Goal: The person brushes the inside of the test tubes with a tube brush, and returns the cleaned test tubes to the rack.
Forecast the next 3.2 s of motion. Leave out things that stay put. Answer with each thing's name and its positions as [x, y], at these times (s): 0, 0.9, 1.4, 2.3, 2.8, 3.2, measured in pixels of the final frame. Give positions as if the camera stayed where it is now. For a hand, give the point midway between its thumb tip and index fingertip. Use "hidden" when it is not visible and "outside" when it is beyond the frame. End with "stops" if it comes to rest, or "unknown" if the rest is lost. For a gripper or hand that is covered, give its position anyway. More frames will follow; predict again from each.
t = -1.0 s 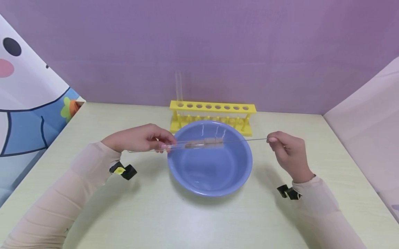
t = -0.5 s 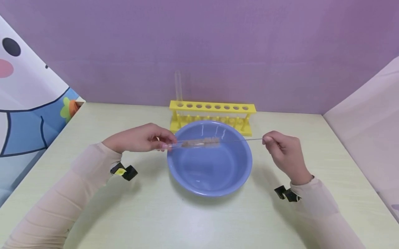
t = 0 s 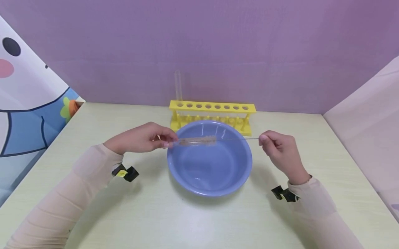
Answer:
clear glass test tube: [168, 144] [172, 142] [175, 142] [182, 144] [187, 144] [192, 144]
wire-handled tube brush: [221, 140] [218, 139] [216, 140] [207, 142] [201, 143] [199, 143]
left hand: [172, 145] [176, 144] [179, 143] [186, 145] [191, 144] [194, 143]
right hand: [259, 142] [256, 142] [254, 143] [243, 146] [238, 146] [235, 145]

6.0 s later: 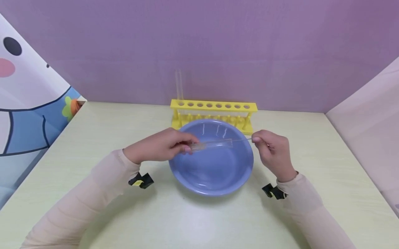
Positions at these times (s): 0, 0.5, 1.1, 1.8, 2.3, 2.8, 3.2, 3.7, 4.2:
clear glass test tube: [193, 147] [189, 147] [185, 148] [180, 150] [176, 152] [173, 152] [171, 152] [169, 153] [167, 153]
wire-handled tube brush: [214, 144] [219, 142] [223, 142] [228, 143] [232, 143] [234, 143] [236, 142] [239, 142] [242, 142]
left hand: [194, 150] [190, 150] [187, 150] [182, 151] [178, 152] [175, 152] [173, 153] [171, 153] [170, 153]
right hand: [251, 140] [256, 139] [260, 138] [266, 139] [271, 139] [274, 138] [277, 138] [281, 137] [284, 136]

